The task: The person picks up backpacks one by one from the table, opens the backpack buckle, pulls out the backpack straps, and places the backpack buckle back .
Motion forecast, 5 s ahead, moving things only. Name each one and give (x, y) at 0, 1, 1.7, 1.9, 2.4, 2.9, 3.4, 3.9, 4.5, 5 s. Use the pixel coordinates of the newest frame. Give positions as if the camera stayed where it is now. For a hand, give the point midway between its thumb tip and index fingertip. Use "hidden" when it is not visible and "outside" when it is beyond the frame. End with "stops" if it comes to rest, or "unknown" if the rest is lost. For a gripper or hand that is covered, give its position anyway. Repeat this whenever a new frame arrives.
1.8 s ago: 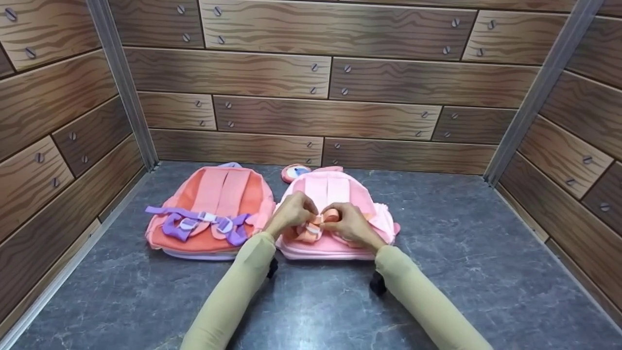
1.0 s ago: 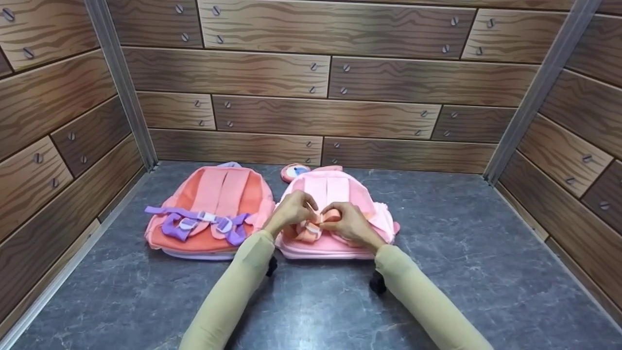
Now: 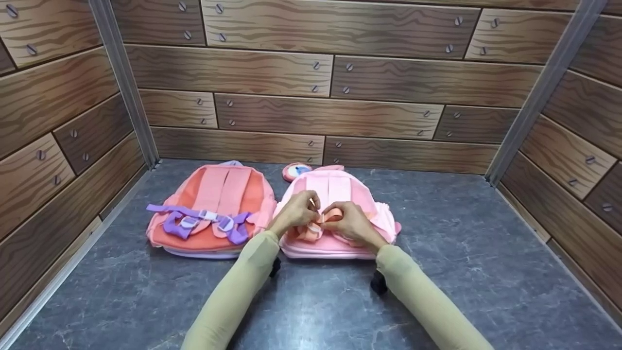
right hand: (331, 225) (337, 218) (346, 213) (350, 209) (362, 203) (369, 203) (351, 213) (335, 222) stops

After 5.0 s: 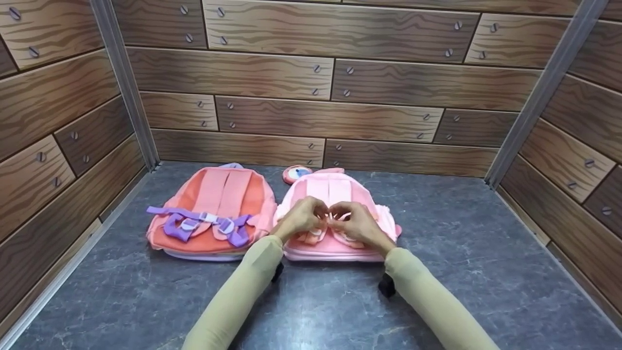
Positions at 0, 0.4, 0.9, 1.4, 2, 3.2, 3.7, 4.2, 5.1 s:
right hand: (336, 222) (338, 218) (344, 217) (349, 215) (355, 214) (364, 212) (367, 214) (372, 213) (372, 210)

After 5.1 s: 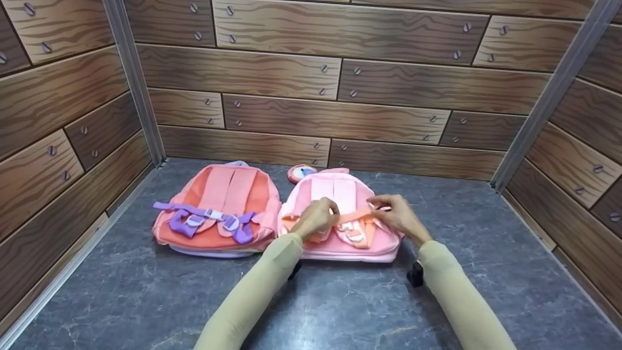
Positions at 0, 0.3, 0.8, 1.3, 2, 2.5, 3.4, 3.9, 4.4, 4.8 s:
light pink backpack with orange straps: (339, 217) (339, 217) (339, 217) (340, 217) (340, 217) (340, 218) (355, 219) (377, 223) (397, 224) (412, 225)
left hand: (346, 222) (345, 224) (344, 221) (333, 212) (306, 224) (305, 231) (322, 232) (343, 237) (362, 239) (375, 240)
right hand: (377, 211) (376, 213) (379, 212) (387, 214) (396, 235) (395, 237) (413, 241) (436, 245) (456, 247) (471, 248)

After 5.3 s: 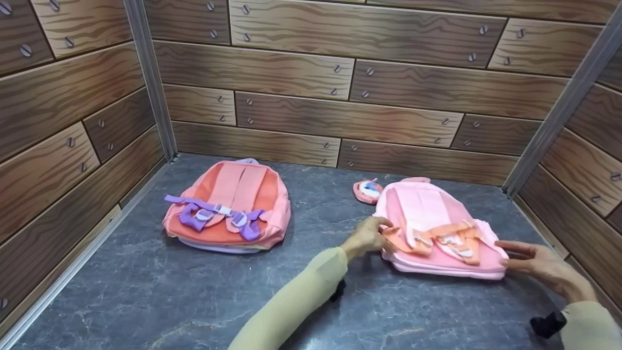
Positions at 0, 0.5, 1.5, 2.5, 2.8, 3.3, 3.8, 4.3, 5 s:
coral backpack with purple straps: (228, 207) (228, 207) (228, 207) (228, 207) (228, 207) (228, 207) (228, 207) (229, 206) (253, 210)
left hand: (400, 242) (408, 243) (394, 224) (304, 210) (278, 207) (229, 196) (209, 203) (205, 208) (227, 215)
right hand: (496, 257) (508, 258) (478, 233) (377, 234) (348, 235) (313, 235) (292, 228) (289, 229) (312, 231)

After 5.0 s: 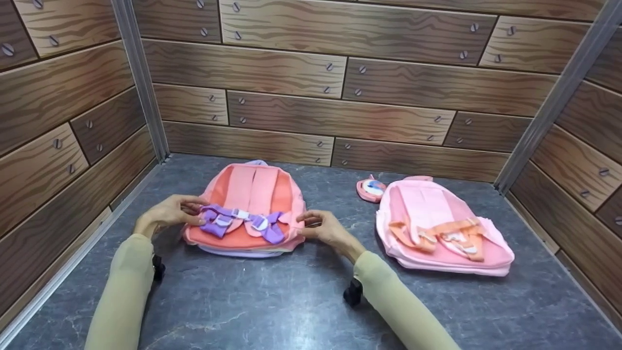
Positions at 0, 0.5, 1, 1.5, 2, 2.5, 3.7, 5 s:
coral backpack with purple straps: (247, 210) (268, 212) (287, 213) (300, 214) (315, 219) (323, 221) stops
left hand: (221, 216) (241, 219) (258, 222) (269, 223) (283, 227) (292, 228) (324, 228) (322, 229)
right hand: (306, 230) (327, 231) (347, 233) (359, 235) (376, 241) (378, 234) (332, 230) (329, 232)

